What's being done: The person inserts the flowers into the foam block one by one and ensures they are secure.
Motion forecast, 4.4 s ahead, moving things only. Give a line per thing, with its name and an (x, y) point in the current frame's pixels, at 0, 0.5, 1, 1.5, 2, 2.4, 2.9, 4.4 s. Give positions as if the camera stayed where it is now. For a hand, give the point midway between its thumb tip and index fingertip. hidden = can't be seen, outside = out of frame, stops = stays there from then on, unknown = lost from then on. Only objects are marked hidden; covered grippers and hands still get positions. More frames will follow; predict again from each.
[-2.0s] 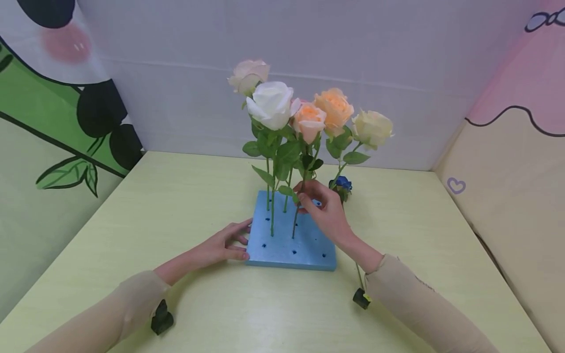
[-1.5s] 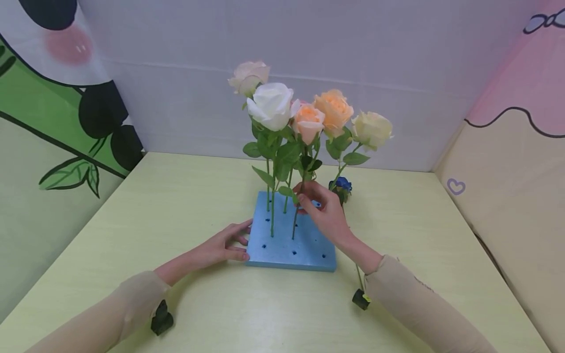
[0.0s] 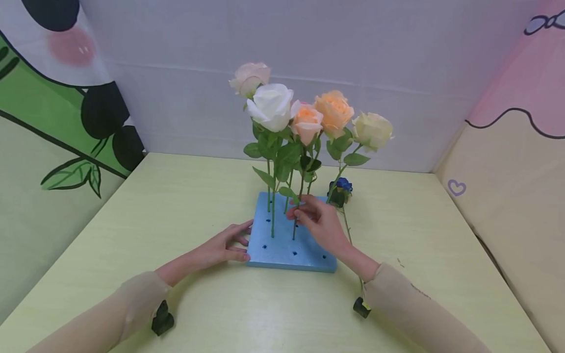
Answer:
right hand: (285, 207) (284, 208) (284, 208) (288, 207) (318, 206) (335, 211) (341, 222) (348, 223)

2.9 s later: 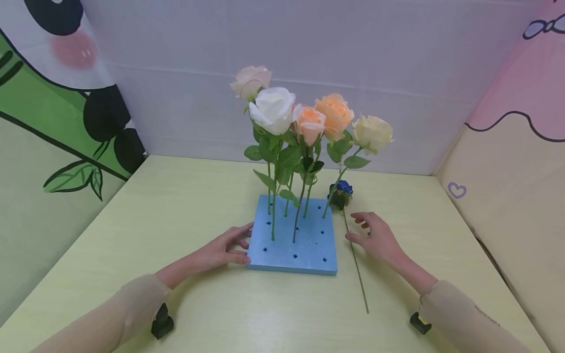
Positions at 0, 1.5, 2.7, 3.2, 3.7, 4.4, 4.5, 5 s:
blue rose: (344, 211) (351, 203) (426, 152) (384, 159) (345, 168) (341, 170) stops
right hand: (341, 224) (348, 226) (386, 184) (353, 184) (325, 194) (322, 195) stops

